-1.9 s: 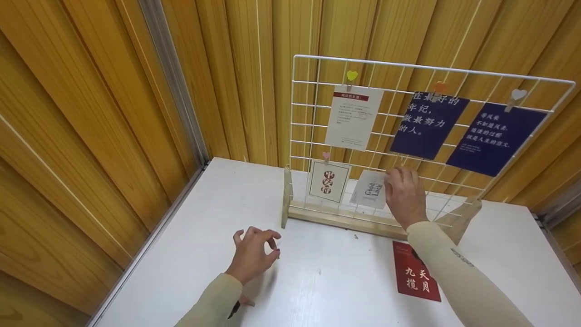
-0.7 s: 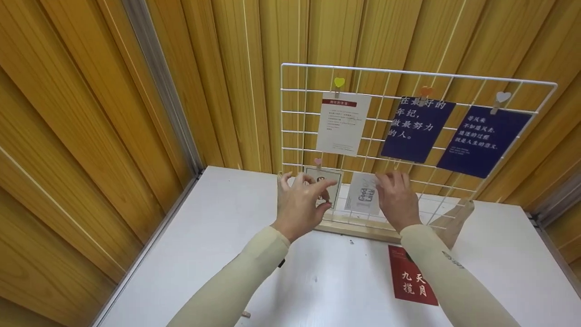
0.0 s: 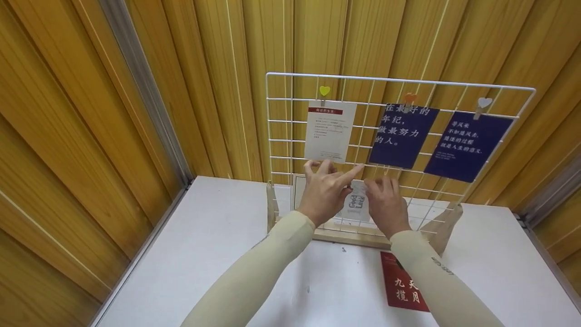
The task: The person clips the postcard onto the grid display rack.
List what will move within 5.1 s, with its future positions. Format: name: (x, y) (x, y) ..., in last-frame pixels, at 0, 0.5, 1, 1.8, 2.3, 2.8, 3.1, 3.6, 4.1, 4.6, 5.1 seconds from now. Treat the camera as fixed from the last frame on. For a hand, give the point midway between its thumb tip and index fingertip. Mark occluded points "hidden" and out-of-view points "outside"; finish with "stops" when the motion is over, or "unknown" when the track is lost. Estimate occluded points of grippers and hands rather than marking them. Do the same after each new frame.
left hand: (363, 180) (367, 178) (365, 179) (372, 175) (371, 175) (367, 172) (366, 175) (367, 183) (361, 198) (312, 219) (278, 234)

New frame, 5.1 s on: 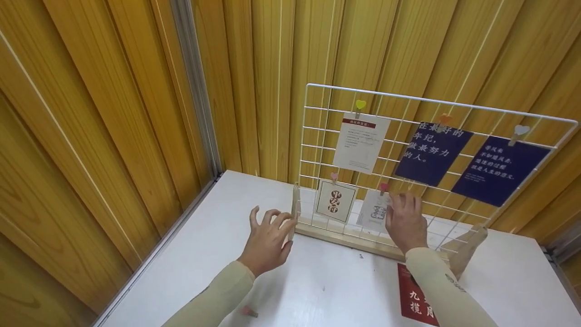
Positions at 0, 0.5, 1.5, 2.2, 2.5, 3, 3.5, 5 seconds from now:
left hand: (301, 234) (288, 251) (274, 269) (262, 281) (261, 285) (255, 292) (253, 295) (254, 307)
right hand: (395, 203) (397, 204) (416, 228) (423, 274) (422, 284) (424, 292) (424, 293) (423, 287)

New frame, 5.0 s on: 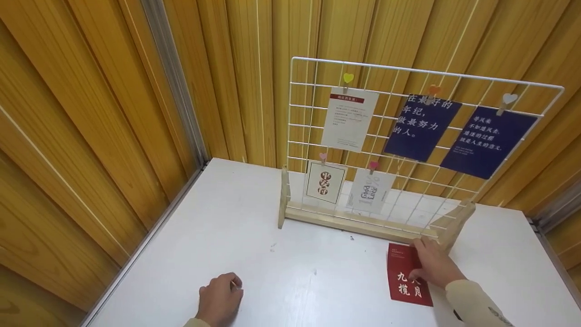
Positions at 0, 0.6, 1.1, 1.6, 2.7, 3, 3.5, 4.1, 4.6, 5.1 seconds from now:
red postcard with white characters: (409, 274) (408, 274) (407, 274) (409, 267) (408, 258) (407, 257) (403, 252) (411, 229) (416, 217) (419, 206)
left hand: (245, 292) (236, 305) (241, 304) (252, 300) (261, 294) (262, 293) (265, 291) stops
right hand: (413, 264) (414, 264) (415, 260) (420, 251) (425, 243) (427, 244) (426, 245) (433, 227) (440, 216) (443, 202)

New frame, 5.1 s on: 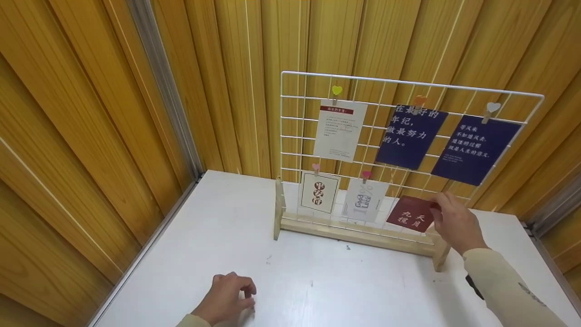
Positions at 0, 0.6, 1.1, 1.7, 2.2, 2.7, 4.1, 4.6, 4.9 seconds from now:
light pink heart clothespin: hidden (254, 301) (257, 299) (260, 295) (278, 276) (309, 236) hidden hidden hidden
left hand: (261, 302) (263, 299) (265, 296) (268, 292) (286, 273) (318, 232) (410, 192) (428, 192) (428, 190)

